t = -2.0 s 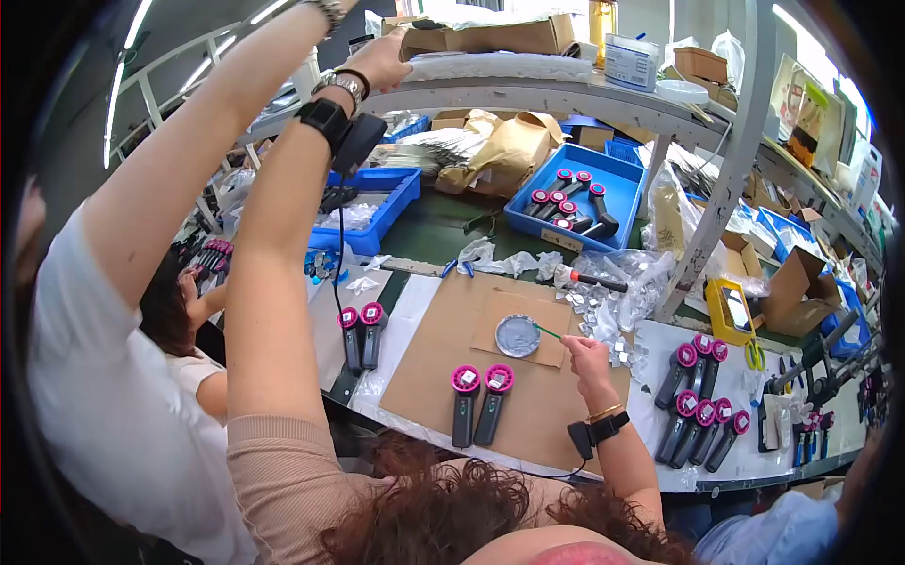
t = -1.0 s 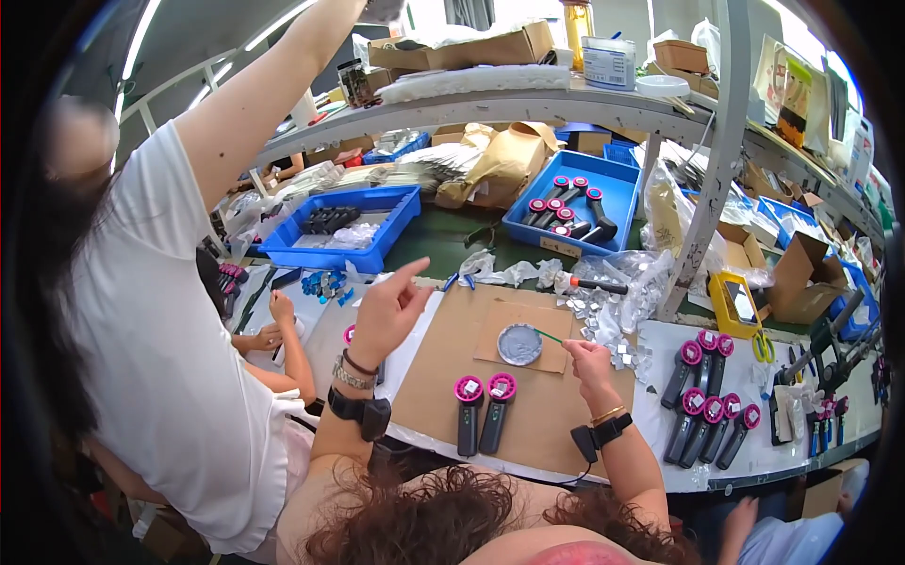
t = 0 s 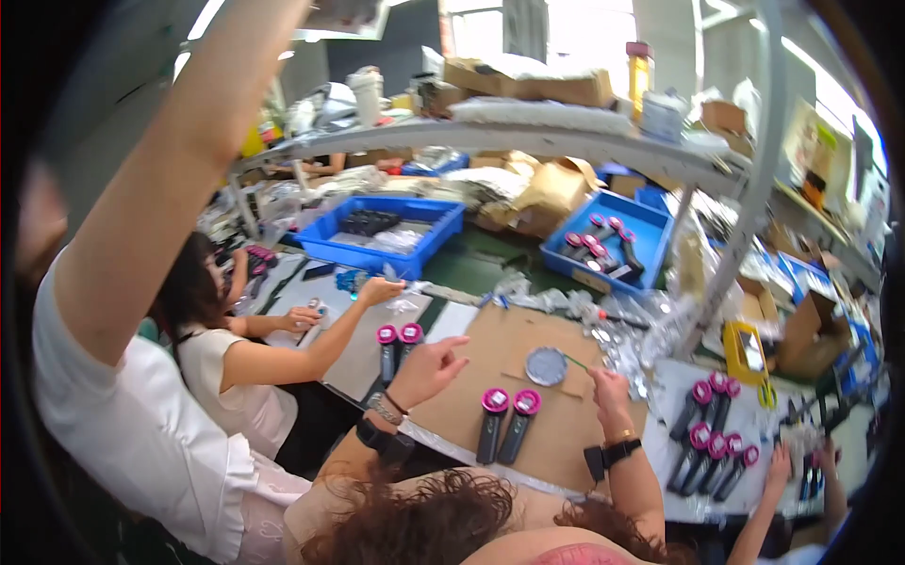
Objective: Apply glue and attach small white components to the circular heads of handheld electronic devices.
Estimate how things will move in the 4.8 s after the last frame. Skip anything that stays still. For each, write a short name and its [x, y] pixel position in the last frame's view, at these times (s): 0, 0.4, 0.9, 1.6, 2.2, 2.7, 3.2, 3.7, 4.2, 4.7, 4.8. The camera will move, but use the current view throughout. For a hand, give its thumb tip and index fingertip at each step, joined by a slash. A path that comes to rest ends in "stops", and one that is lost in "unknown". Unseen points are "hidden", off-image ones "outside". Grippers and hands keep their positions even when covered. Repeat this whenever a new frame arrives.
left hand: [465, 362]/[466, 341] [457, 378]/[460, 357] [478, 376]/[481, 355] [509, 393]/[519, 372] [494, 393]/[505, 376] [496, 396]/[506, 382] [498, 398]/[505, 385] [505, 399]/[512, 387] [493, 406]/[501, 394] [491, 406]/[500, 392] [484, 409]/[492, 394]

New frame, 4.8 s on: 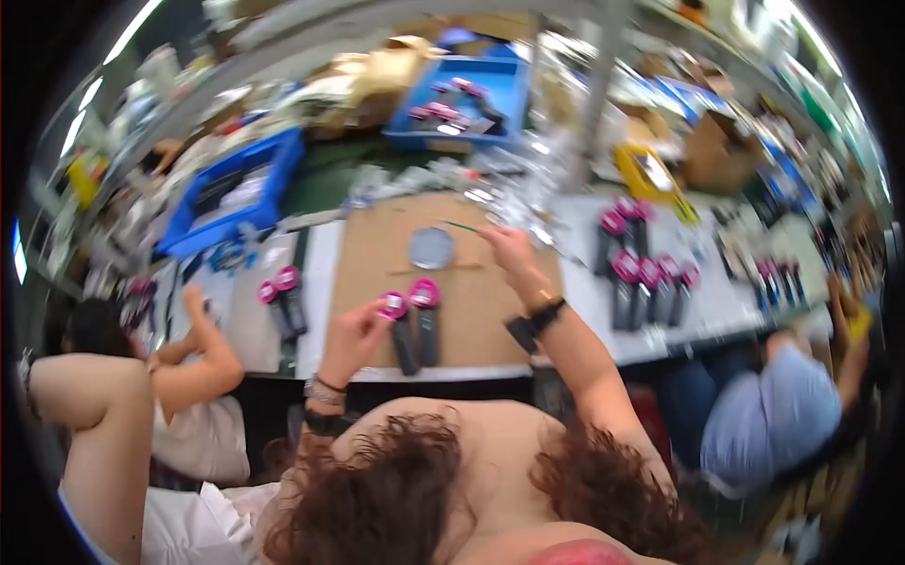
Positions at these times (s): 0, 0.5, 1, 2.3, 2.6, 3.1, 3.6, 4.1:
green glue stick: [462, 226] [482, 224] [486, 223] [477, 236] [470, 239] [471, 251] stops
right hand: [479, 230]/[479, 237] [501, 228]/[502, 231] [508, 229]/[509, 235] [497, 240]/[498, 247] [490, 243]/[487, 248] [484, 251]/[486, 253] stops

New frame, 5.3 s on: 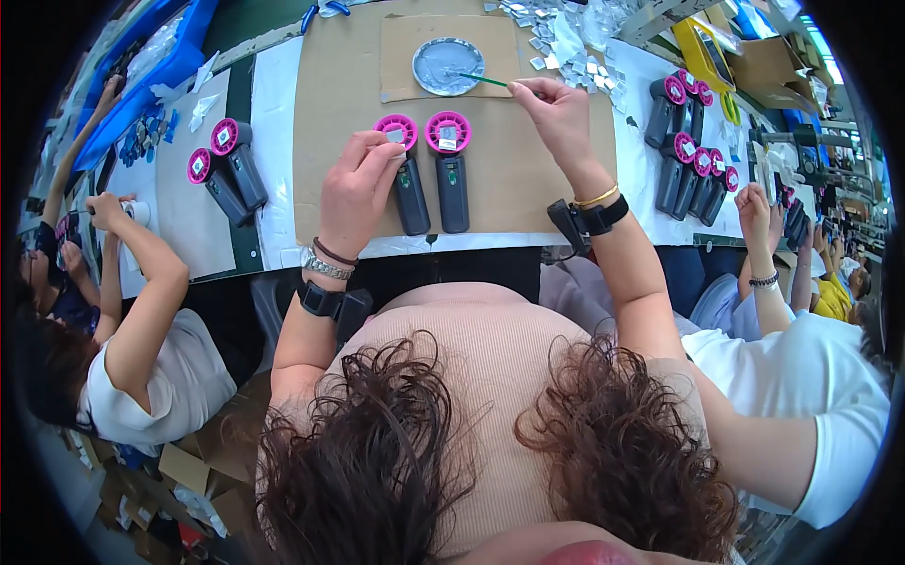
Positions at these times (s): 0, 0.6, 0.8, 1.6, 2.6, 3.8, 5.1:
green glue stick: [486, 79] [483, 70] [476, 70] [481, 69] [475, 65] [490, 66] [520, 56]
small white square chip: [394, 138] [394, 149] [393, 151] [396, 152] [397, 153] [400, 150] [413, 138]
right hand: [510, 83]/[510, 81] [510, 78]/[506, 83] [505, 77]/[501, 82] [507, 74]/[502, 82] [502, 73]/[497, 79] [515, 72]/[510, 76] [535, 78]/[530, 83]

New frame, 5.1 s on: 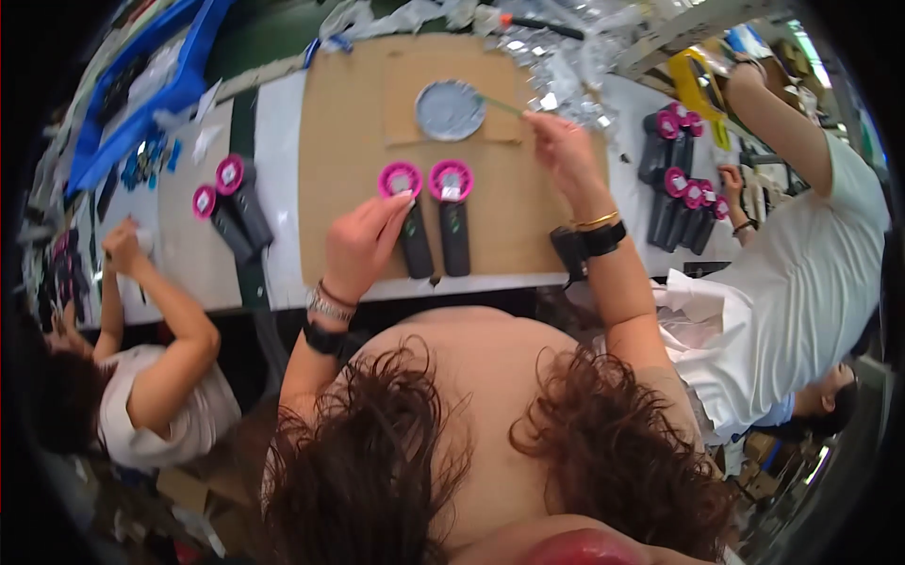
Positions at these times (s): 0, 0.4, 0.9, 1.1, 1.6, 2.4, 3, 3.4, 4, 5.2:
green glue stick: [503, 106] [492, 108] [444, 175] [427, 192] [419, 208] [437, 216] [468, 143] stops
small white square chip: [406, 194] [395, 211] stops
small silver square plate: hidden hidden hidden hidden hidden hidden hidden [547, 144] [453, 174] [446, 195]
left hand: [398, 227]/[401, 212] [396, 227]/[400, 210] [395, 223]/[393, 212] [395, 225]/[396, 214] [393, 227]/[394, 216] [390, 220]/[371, 214] [385, 225]/[380, 215] [415, 209]/[408, 174] [435, 218]/[433, 153] [440, 221]/[432, 150]
right hand: [517, 127]/[513, 132] [528, 120]/[516, 122] [486, 179]/[479, 174] [466, 196]/[462, 187] [457, 223]/[446, 214] [470, 226]/[461, 215] [512, 139]/[510, 132] [553, 148]/[552, 142] [459, 173]/[457, 165] [471, 161]/[482, 156]

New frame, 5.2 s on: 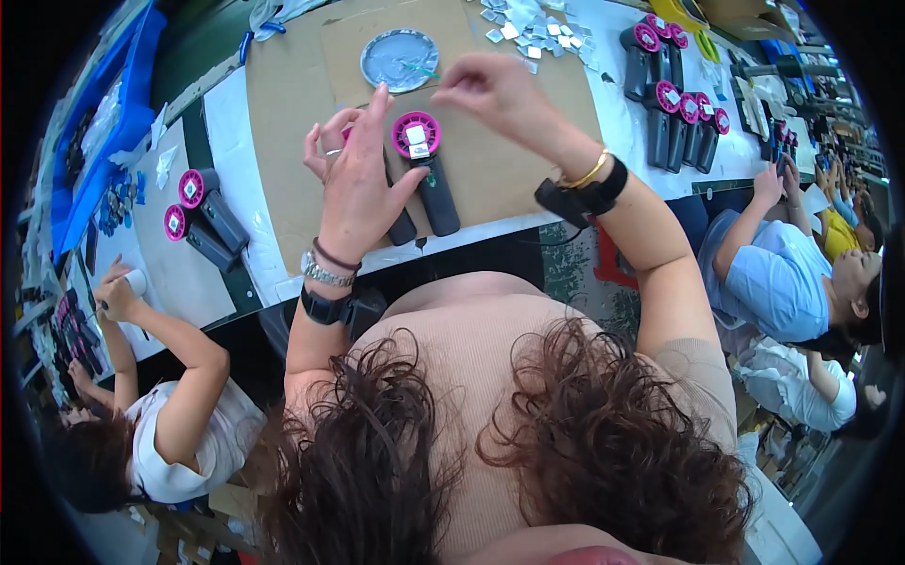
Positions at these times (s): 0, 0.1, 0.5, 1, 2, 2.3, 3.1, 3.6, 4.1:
small silver square plate: hidden hidden [535, 66] [356, 140] [367, 151] stops
left hand: [417, 165]/[390, 89] [413, 172]/[378, 95] [372, 177]/[321, 120] [373, 175]/[327, 118] [376, 173]/[340, 117] [394, 174]/[363, 111] [422, 150]/[401, 86] [420, 151]/[402, 89] [396, 171]/[361, 104]
right hand: [443, 94]/[455, 87] [505, 65]/[512, 58] [532, 68]/[537, 65] [368, 128]/[372, 124] [368, 145]/[379, 129] [435, 154]/[439, 122] [432, 136]/[413, 123] [430, 138]/[415, 124] [413, 153]/[401, 131]

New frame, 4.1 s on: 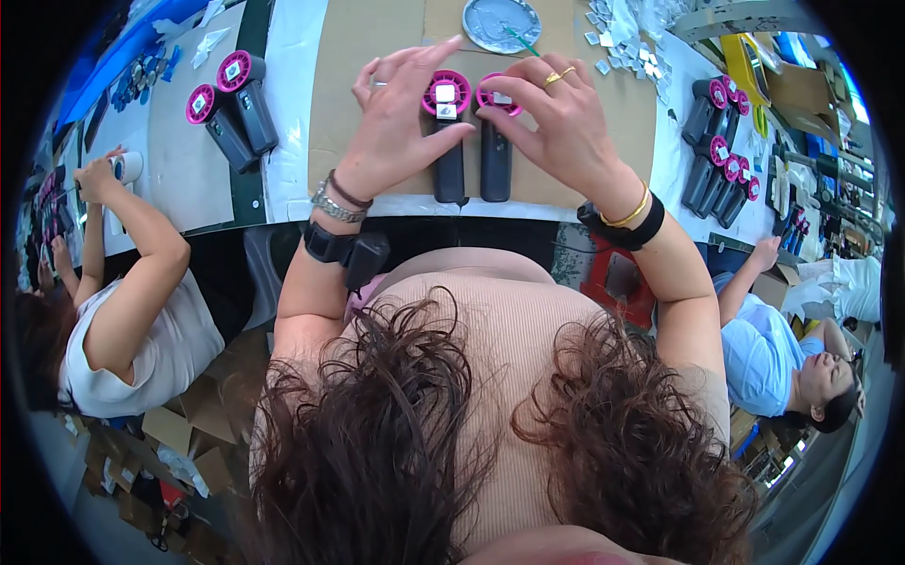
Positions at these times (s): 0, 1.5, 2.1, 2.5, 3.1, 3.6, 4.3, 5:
black handheld fan with pink head: [448, 136] [451, 148] [484, 198] [477, 177] [487, 99] stops
black handheld fan with pink head: [495, 140] [495, 140] [495, 140] [495, 140] [495, 140] [526, 154] [514, 166] [482, 152]
small white square chip: [447, 110] [457, 129] [477, 186] [459, 166] [448, 122] [438, 85] [438, 85] hidden
left hand: [464, 124]/[463, 44] [455, 159]/[448, 68] [490, 216]/[480, 111] [485, 188]/[477, 101] [483, 118]/[497, 46] [515, 157]/[543, 75] [526, 162]/[509, 100] [484, 145]/[488, 71]
right hand: [490, 112]/[489, 86] [462, 133]/[479, 60] [465, 199]/[472, 126] [457, 172]/[460, 120] [529, 118]/[530, 97] [515, 131]/[511, 97] [511, 156]/[511, 107] [545, 72]/[555, 65]

